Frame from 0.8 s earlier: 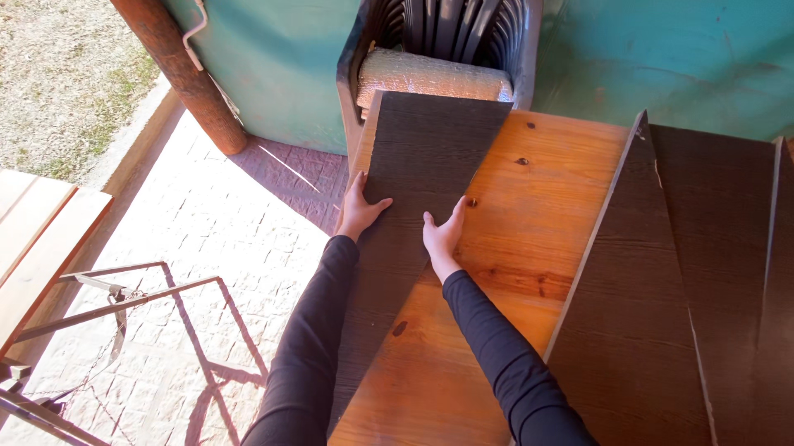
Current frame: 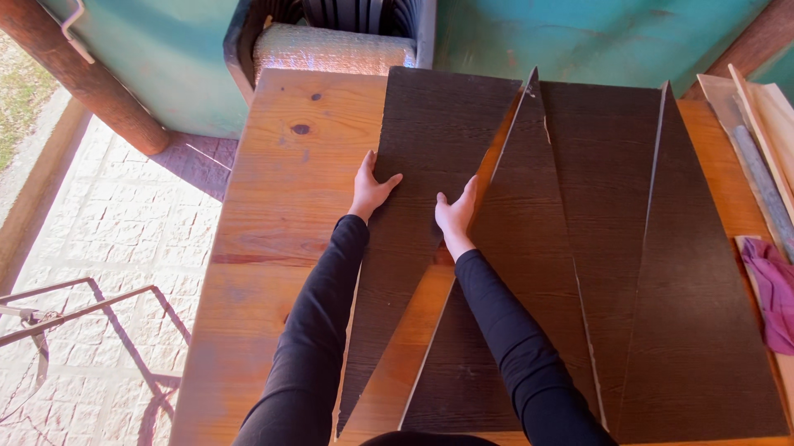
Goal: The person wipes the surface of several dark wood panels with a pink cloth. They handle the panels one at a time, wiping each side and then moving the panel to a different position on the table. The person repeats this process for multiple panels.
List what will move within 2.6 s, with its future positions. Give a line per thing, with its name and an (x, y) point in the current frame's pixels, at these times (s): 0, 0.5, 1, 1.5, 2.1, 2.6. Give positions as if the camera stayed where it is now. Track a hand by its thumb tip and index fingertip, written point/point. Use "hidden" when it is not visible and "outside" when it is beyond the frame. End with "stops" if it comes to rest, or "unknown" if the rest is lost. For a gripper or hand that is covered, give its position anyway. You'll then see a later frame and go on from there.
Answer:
dark triangular wood panel: (422, 173) (437, 173) (438, 177) stops
left hand: (402, 176)/(374, 153) (414, 182)/(384, 155) (413, 187)/(385, 158) (431, 241)/(425, 215) (499, 276)/(490, 251) (569, 281)/(560, 255)
right hand: (440, 195)/(475, 175) (456, 197)/(482, 172) (463, 208)/(476, 175) (484, 262)/(499, 226) (548, 280)/(564, 251) (586, 278)/(598, 252)

